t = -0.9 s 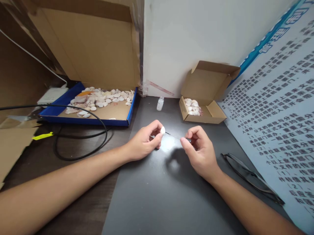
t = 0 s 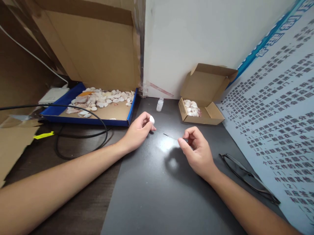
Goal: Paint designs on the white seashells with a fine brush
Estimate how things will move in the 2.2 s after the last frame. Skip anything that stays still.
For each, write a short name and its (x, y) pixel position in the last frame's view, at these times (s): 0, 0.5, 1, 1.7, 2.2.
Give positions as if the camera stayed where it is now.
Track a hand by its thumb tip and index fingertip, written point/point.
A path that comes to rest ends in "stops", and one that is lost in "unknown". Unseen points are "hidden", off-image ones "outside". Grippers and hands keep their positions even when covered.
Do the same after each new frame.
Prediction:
small white seashell: (152, 119) (160, 126) (161, 130) (162, 130) (171, 132)
fine brush with black cap handle: (176, 139) (174, 137) (177, 134) (173, 135) (178, 130)
left hand: (154, 121)/(152, 123) (163, 129)/(159, 131) (165, 132)/(160, 134) (165, 133)/(162, 135) (174, 133)/(170, 138)
right hand: (179, 139)/(185, 140) (176, 139)/(181, 138) (180, 136)/(184, 137) (171, 140)/(170, 135) (175, 137)/(172, 129)

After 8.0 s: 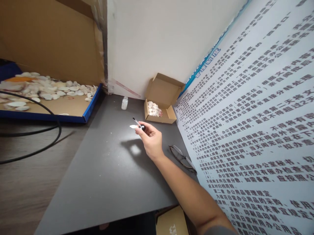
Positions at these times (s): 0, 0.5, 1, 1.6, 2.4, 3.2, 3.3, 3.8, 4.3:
small white seashell: (133, 127) (133, 126) (133, 128) (128, 125) (117, 124) (119, 125) (119, 126) (118, 125) (117, 127)
fine brush with black cap handle: (139, 124) (138, 123) (137, 125) (131, 124) (131, 129) (130, 131) (133, 129) (130, 130) (128, 133)
right hand: (136, 128)/(136, 123) (137, 128)/(136, 123) (135, 129)/(135, 124) (129, 129)/(132, 121) (130, 130)/(129, 126) (131, 130)/(135, 129) (131, 130)/(137, 129) (130, 130)/(135, 131) (129, 131)/(134, 131)

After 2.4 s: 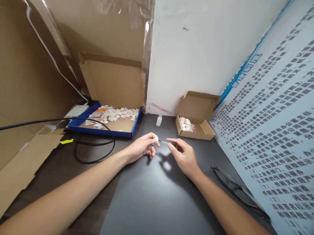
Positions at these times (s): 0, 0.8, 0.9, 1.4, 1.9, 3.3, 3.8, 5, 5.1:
right hand: (168, 145)/(165, 141) (169, 144)/(172, 145) (169, 144)/(173, 145) (168, 144)/(171, 146) (167, 145)/(170, 146) (170, 142)/(174, 145) stops

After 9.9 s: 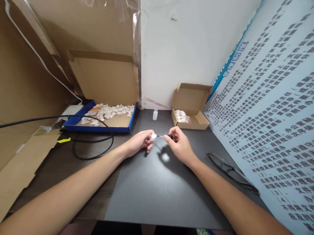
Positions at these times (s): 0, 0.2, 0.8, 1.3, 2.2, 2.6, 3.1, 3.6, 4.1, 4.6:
left hand: (153, 138)/(151, 140) (154, 138)/(152, 140) (156, 140)/(154, 140) (156, 140)/(154, 140) (156, 135)/(154, 137) (156, 133)/(154, 136) (157, 135)/(155, 136) (158, 136)/(155, 137) (158, 138)/(157, 138) (158, 138)/(158, 139)
right hand: (165, 135)/(170, 136) (166, 135)/(170, 136) (166, 136)/(169, 138) (163, 139)/(168, 139) (165, 136)/(169, 138) (164, 138)/(168, 138) (166, 135)/(172, 137) (165, 136)/(170, 137) (166, 134)/(172, 136) (159, 142)/(168, 143)

